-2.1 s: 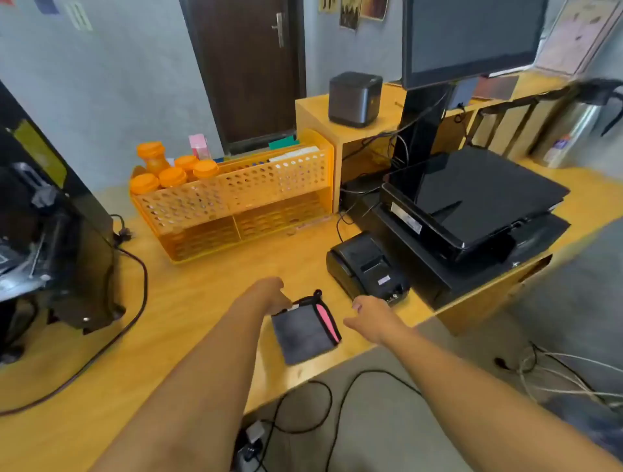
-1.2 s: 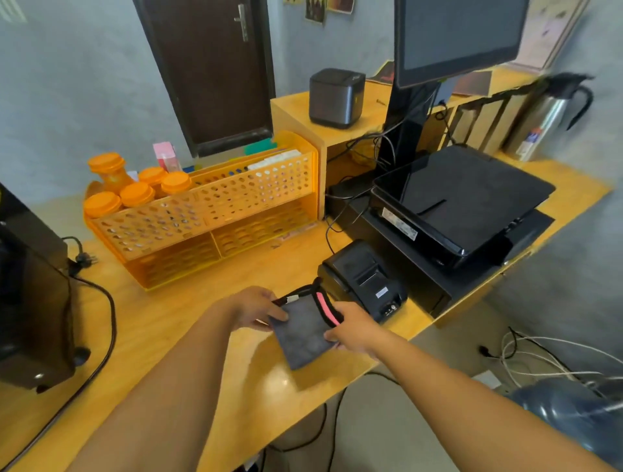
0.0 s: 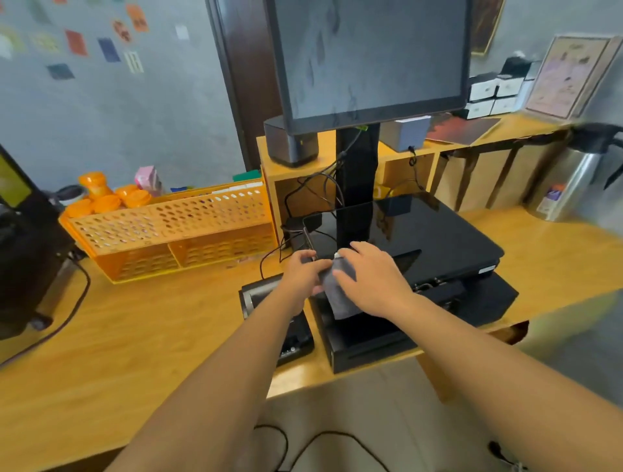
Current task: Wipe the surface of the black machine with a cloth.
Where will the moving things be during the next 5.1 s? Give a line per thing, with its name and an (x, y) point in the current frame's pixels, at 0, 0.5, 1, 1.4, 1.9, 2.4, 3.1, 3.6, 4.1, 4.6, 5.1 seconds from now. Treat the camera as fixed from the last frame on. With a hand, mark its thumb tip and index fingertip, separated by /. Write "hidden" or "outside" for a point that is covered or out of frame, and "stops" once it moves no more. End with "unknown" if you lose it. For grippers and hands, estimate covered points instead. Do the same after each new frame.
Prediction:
gray and pink cleaning cloth: (349, 288) (346, 267) (320, 225) (322, 225) (358, 260) (371, 268) (345, 219) (366, 237) (390, 254) (374, 220) (373, 214)
left hand: (331, 263)/(319, 255) (308, 213)/(306, 222) (304, 221)/(302, 219) (302, 221)/(305, 221) (311, 219)/(303, 225) (310, 225)/(298, 223) (307, 233)/(298, 223) stops
right hand: (335, 268)/(339, 245) (317, 252)/(320, 228) (301, 218)/(299, 202) (305, 217)/(305, 201) (336, 249)/(344, 233) (351, 258)/(356, 233) (325, 212)/(333, 199) (346, 230)/(350, 211) (368, 246)/(373, 225) (355, 213)/(361, 197) (353, 206)/(358, 194)

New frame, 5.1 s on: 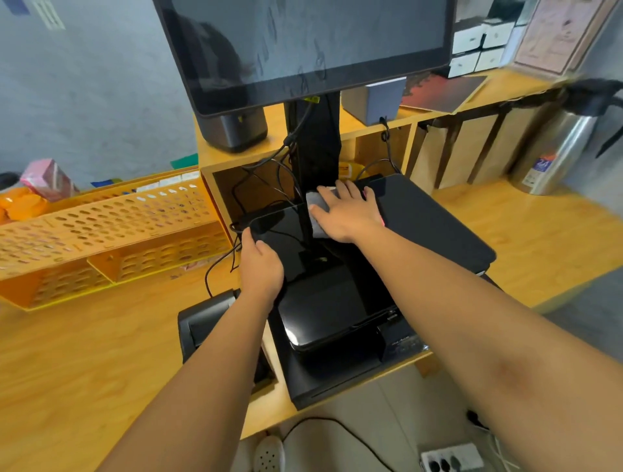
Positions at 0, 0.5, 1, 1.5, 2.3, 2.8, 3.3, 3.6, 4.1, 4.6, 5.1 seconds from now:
gray and pink cleaning cloth: (338, 212) (370, 269) (372, 239) (374, 196) (432, 228) (460, 260) (475, 245) (456, 225) (434, 200) (408, 182) (385, 184)
right hand: (314, 202)/(321, 183) (344, 262)/(347, 228) (347, 230)/(350, 203) (351, 186)/(358, 170) (407, 215)/(419, 193) (440, 242)/(475, 230) (462, 221)/(482, 235) (442, 200)/(463, 212) (421, 176)/(431, 186) (396, 161)/(400, 177) (353, 170)/(363, 192)

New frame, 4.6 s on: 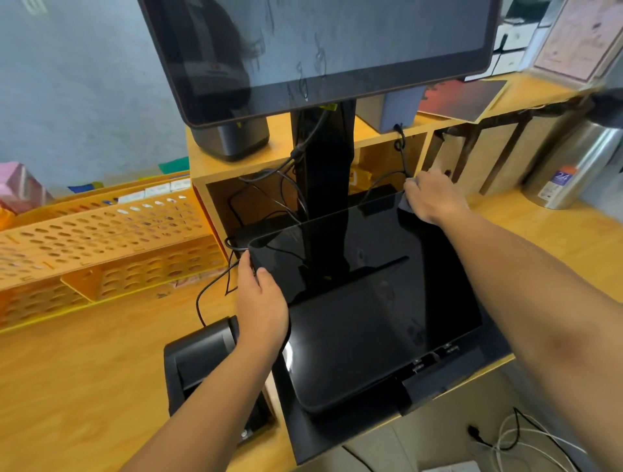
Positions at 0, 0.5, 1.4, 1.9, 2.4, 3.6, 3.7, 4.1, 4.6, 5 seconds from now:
gray and pink cleaning cloth: (424, 198) (399, 200) (316, 230) (286, 241) (275, 245) (267, 263) (266, 273) (284, 351) (271, 293) (259, 264)
left hand: (258, 268)/(243, 248) (257, 268)/(240, 248) (260, 268)/(244, 249) (262, 267)/(246, 244) (236, 222)/(244, 213) (262, 239)/(240, 249) (260, 250)/(242, 262) (282, 308)/(270, 326) (263, 262)/(250, 278) (253, 237)/(241, 247)
right hand: (412, 175)/(415, 191) (364, 183)/(373, 207) (281, 222)/(293, 233) (251, 238)/(261, 241) (278, 212)/(273, 224) (423, 222)/(454, 211) (423, 223)/(455, 211) (420, 224)/(452, 211) (413, 223)/(449, 210) (411, 225)/(449, 211)

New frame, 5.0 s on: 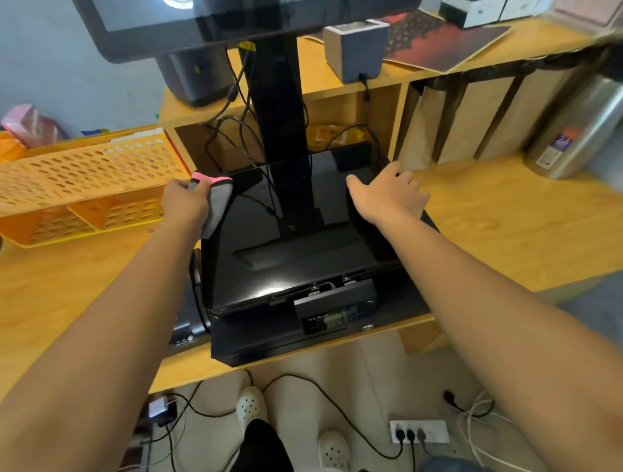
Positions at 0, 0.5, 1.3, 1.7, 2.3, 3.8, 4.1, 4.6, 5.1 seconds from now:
gray and pink cleaning cloth: (212, 201) (213, 301) (272, 287) (285, 279) (261, 266) (318, 285) (311, 269) (315, 261) (369, 249)
left hand: (205, 177)/(195, 185) (208, 262)/(194, 272) (274, 297)/(272, 289) (297, 296)/(297, 288) (252, 271)/(260, 262) (231, 201)/(239, 183) (235, 209)/(250, 206) (250, 213)/(258, 192) (251, 214)/(259, 194)
right hand: (352, 175)/(400, 165) (349, 173)/(399, 164) (350, 176)/(395, 163) (353, 177)/(395, 164) (366, 171)/(386, 169) (328, 259)/(312, 249) (328, 262)/(325, 260) (307, 291)/(312, 249) (377, 276)/(373, 242)

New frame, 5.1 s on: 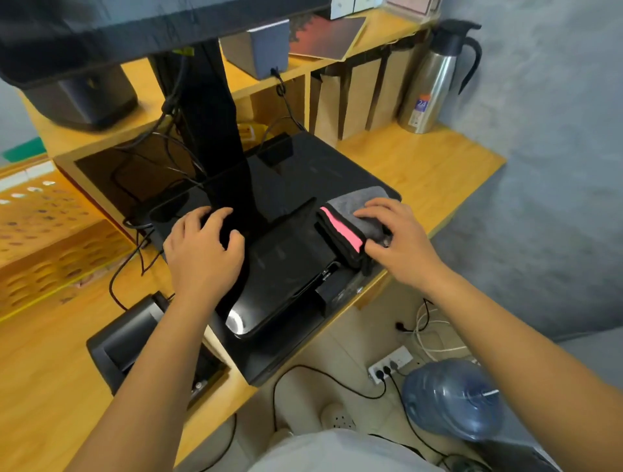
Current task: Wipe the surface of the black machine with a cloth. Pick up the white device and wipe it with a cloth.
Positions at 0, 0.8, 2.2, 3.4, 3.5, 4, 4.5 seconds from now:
gray and pink cleaning cloth: (353, 222) (415, 194) (174, 336) (332, 162) (355, 148) (420, 132) (410, 135)
white and gray box-shaped scanner: (257, 50) (257, 50) (257, 50) (257, 50) (257, 50) (270, 51) (283, 37)
left hand: (231, 228)/(227, 207) (231, 227)/(228, 208) (133, 357)/(127, 297) (241, 163)/(256, 166) (278, 139)/(294, 144) (300, 27)/(234, 47) (301, 43)/(280, 51)
right hand: (368, 242)/(355, 215) (420, 210)/(422, 199) (190, 307)/(169, 300) (343, 145)/(337, 138) (365, 136)/(356, 131) (425, 118)/(417, 115) (415, 121)/(407, 119)

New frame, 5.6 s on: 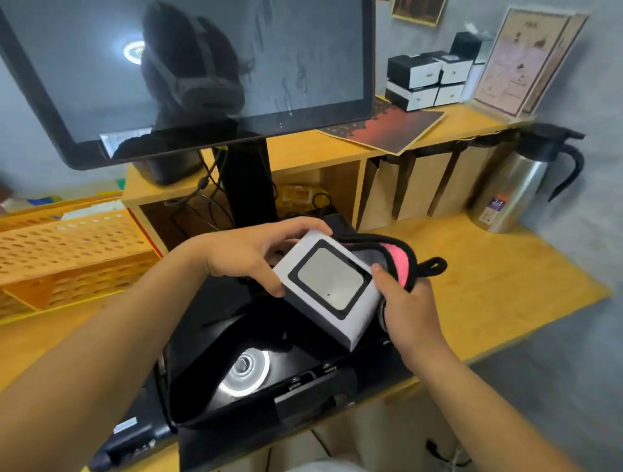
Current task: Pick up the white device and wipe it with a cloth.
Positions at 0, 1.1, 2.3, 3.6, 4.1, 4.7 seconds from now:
gray and pink cleaning cloth: (382, 265) (326, 256) (263, 281) (332, 282) (325, 254) (323, 247)
white and gray box-shaped scanner: (327, 288) (277, 300) (261, 310) (272, 303) (278, 302) (285, 303)
left hand: (284, 296)/(329, 241) (279, 338)/(248, 238) (280, 335)/(276, 261) (284, 346)/(267, 257) (280, 349)/(270, 255) (286, 346)/(273, 249)
right hand: (373, 265)/(362, 277) (312, 264)/(293, 269) (231, 311)/(246, 259) (330, 283)/(302, 274) (316, 246)/(284, 249) (327, 230)/(307, 246)

